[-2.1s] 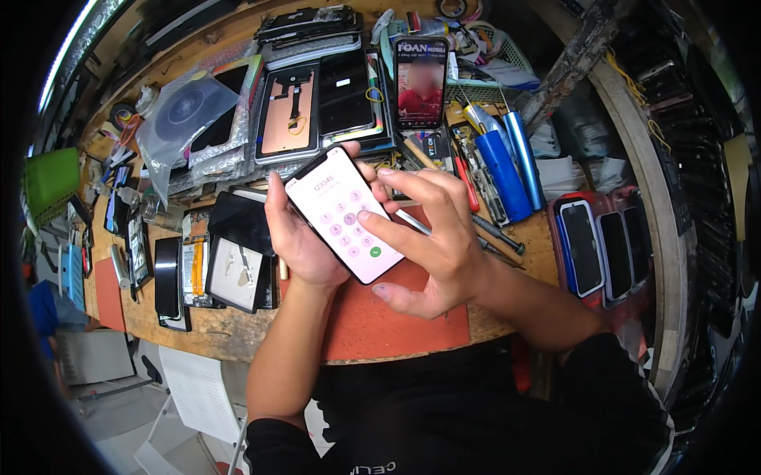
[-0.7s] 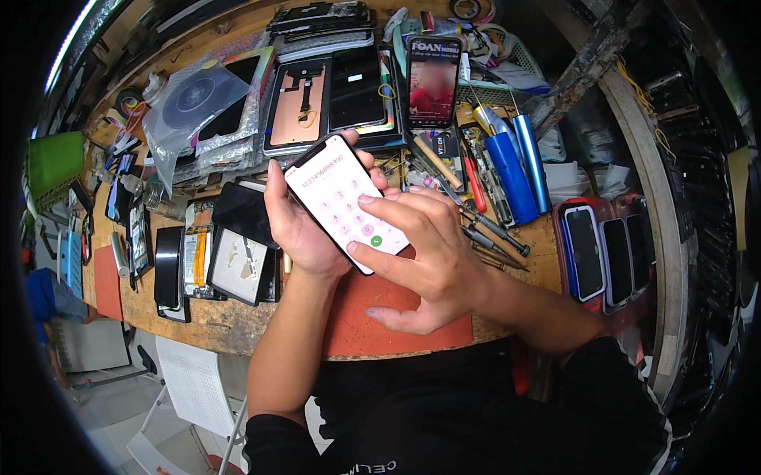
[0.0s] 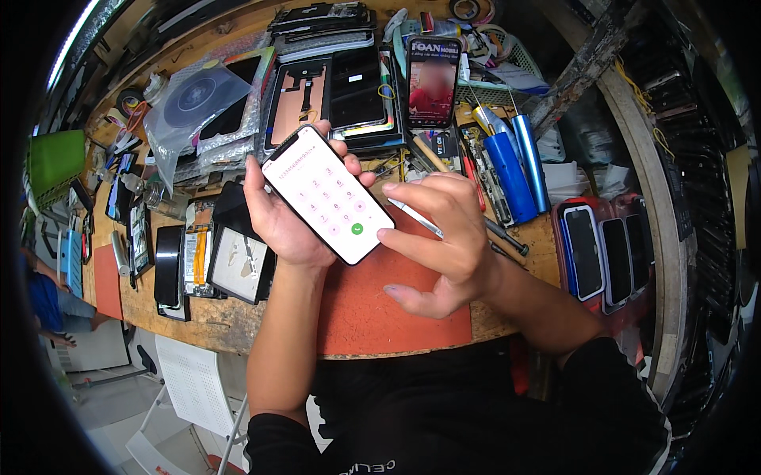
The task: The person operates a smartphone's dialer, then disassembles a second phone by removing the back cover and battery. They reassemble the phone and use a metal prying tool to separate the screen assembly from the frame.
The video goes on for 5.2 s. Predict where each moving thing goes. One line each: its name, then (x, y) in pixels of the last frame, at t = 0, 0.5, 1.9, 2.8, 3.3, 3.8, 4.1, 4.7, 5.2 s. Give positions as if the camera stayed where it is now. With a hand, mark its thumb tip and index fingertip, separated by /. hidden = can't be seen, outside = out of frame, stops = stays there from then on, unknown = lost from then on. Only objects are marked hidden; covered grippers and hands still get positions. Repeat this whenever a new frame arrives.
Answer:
phone screen assembly: (328, 195) (330, 195) (328, 194) (343, 194) (388, 330) (388, 331) (381, 324) (379, 296) (381, 296)
phone body with battery: hidden hidden hidden (339, 206) (389, 339) (389, 339) (390, 347) (377, 336) (371, 339)
left hand: (244, 160)/(323, 122) (251, 159)/(329, 121) (243, 167)/(318, 123) (270, 175)/(305, 127) (370, 357)/(352, 301) (361, 361)/(347, 310) (351, 345)/(341, 316) (328, 310)/(326, 302) (335, 310)/(333, 302)
right hand: (398, 285)/(397, 235) (396, 292)/(393, 245) (382, 259)/(385, 200) (376, 252)/(380, 183) (432, 346)/(417, 297) (430, 347)/(411, 311) (431, 334)/(419, 296) (386, 338)/(388, 333) (386, 336)/(383, 325)

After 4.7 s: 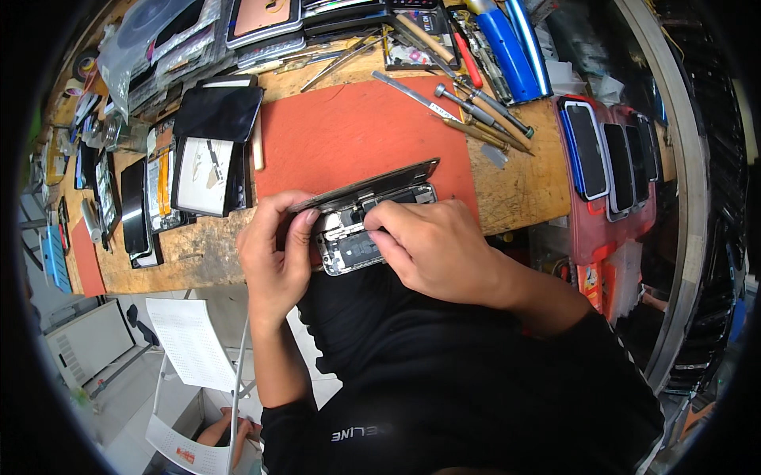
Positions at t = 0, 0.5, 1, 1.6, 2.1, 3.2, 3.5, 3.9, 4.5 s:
phone screen assembly: (369, 186) (371, 185) (372, 189) (365, 185) (179, 223) (342, 97) (377, 82) (380, 92) (381, 97)
phone body with battery: (371, 233) (364, 237) (357, 237) (361, 238) (372, 241) (203, 153) stops
left hand: (309, 210)/(306, 201) (317, 210)/(314, 200) (320, 214)/(316, 206) (311, 215)/(306, 207) (182, 278)/(175, 255) (295, 124)/(286, 107) (367, 30)/(361, 30) (346, 53)/(353, 46) (365, 68)/(360, 51)
right hand: (381, 238)/(383, 231) (381, 236)/(376, 222) (385, 239)/(374, 223) (379, 232)/(385, 222) (411, 264)/(362, 211) (356, 57)/(353, 68) (387, 53)/(396, 65) (388, 69)/(397, 78) (390, 84)/(390, 86)

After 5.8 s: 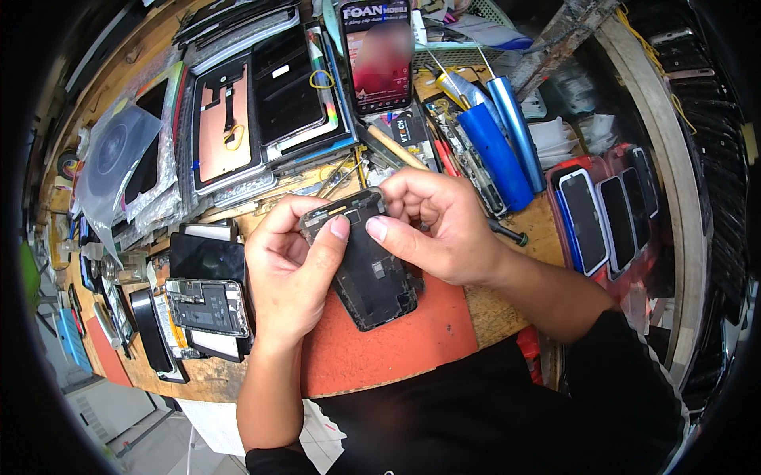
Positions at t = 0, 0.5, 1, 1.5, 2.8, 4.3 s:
phone screen assembly: (364, 258) (357, 252) (361, 262) (325, 250) (365, 286) (350, 254)
thin metal prying tool: hidden hidden hidden hidden (396, 198) (397, 231)
left hand: (341, 222)/(334, 205) (343, 234)/(328, 222) (327, 226)/(320, 202) (280, 198)/(285, 179) (343, 214)/(351, 196) (338, 234)/(327, 204)
right hand: (376, 230)/(376, 224) (378, 231)/(374, 219) (383, 229)/(367, 214) (386, 256)/(365, 207) (413, 175)/(399, 169) (366, 245)/(377, 243)

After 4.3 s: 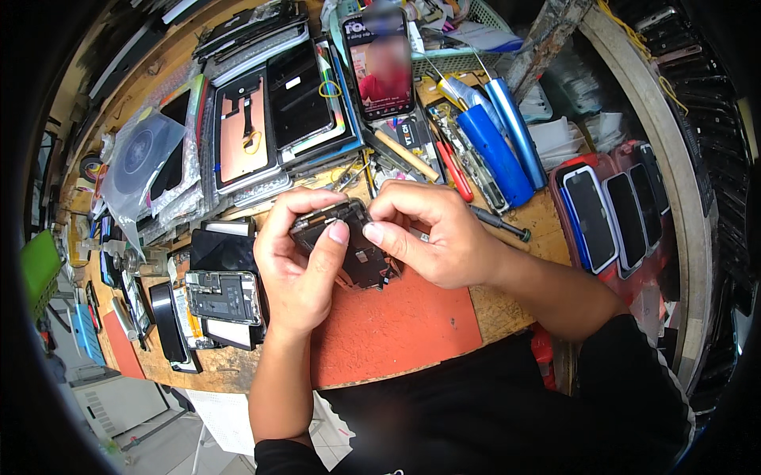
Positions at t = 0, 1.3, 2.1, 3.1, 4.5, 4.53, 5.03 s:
phone screen assembly: (354, 245) (352, 255) (352, 254) (357, 256) (367, 265) stops
left hand: (343, 226)/(334, 199) (345, 231)/(340, 214) (347, 228)/(335, 203) (352, 215)/(342, 189) (366, 233)/(356, 213) stops
right hand: (370, 236)/(380, 235) (374, 247)/(385, 245) (374, 245)/(386, 241) (382, 231)/(390, 235) (381, 231)/(390, 230) (381, 232)/(389, 232) (387, 232)/(392, 234)

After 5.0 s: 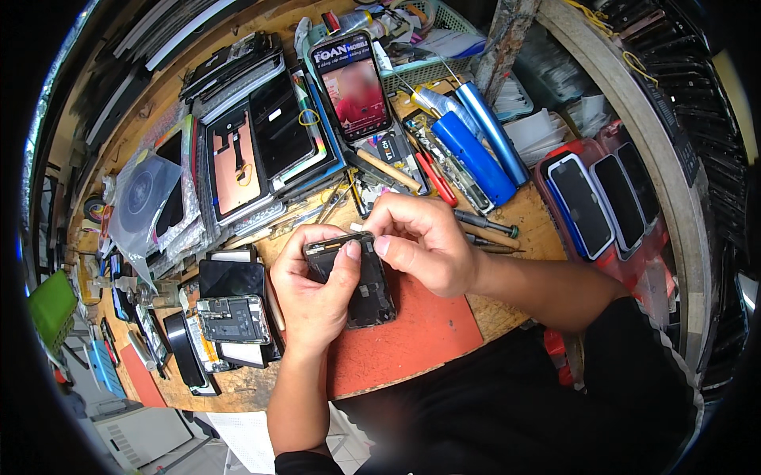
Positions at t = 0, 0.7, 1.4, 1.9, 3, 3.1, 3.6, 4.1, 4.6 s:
phone screen assembly: (359, 280) (352, 282) (336, 272) (327, 234) (332, 233) (332, 234) (337, 219) (346, 233) (326, 182)
left hand: (357, 245)/(341, 235) (342, 236)/(329, 234) (332, 227)/(319, 222) (356, 244)/(332, 207) (365, 249)/(325, 199) (365, 249)/(326, 198) (348, 238)/(322, 193) (367, 250)/(339, 199) (239, 258)/(242, 176)
right hand: (374, 246)/(379, 247) (360, 255)/(369, 254) (354, 267)/(363, 263) (362, 231)/(364, 232) (361, 239)/(369, 233) (363, 238)/(369, 233) (366, 223)/(374, 221) (374, 206)/(366, 199) (379, 197)/(367, 186)

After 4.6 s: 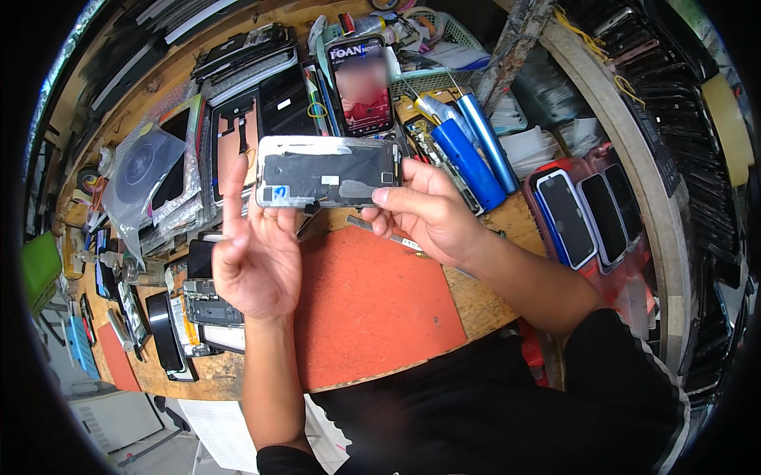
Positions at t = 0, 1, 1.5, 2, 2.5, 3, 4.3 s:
phone screen assembly: (329, 172) (323, 172) (318, 174) (322, 175) (322, 177) (324, 180) (345, 186)
left hand: (238, 235)/(248, 157) (305, 212)/(322, 212) (344, 222)/(336, 212) (358, 228)/(344, 223) (339, 219)/(340, 209) (337, 223)/(342, 208) (344, 228)/(358, 226)
right hand: (379, 190)/(368, 180) (366, 221)/(357, 225) (364, 233)/(353, 228) (376, 225)/(358, 233) (363, 235)/(349, 225) (363, 240)/(344, 218) (369, 242)/(352, 221)

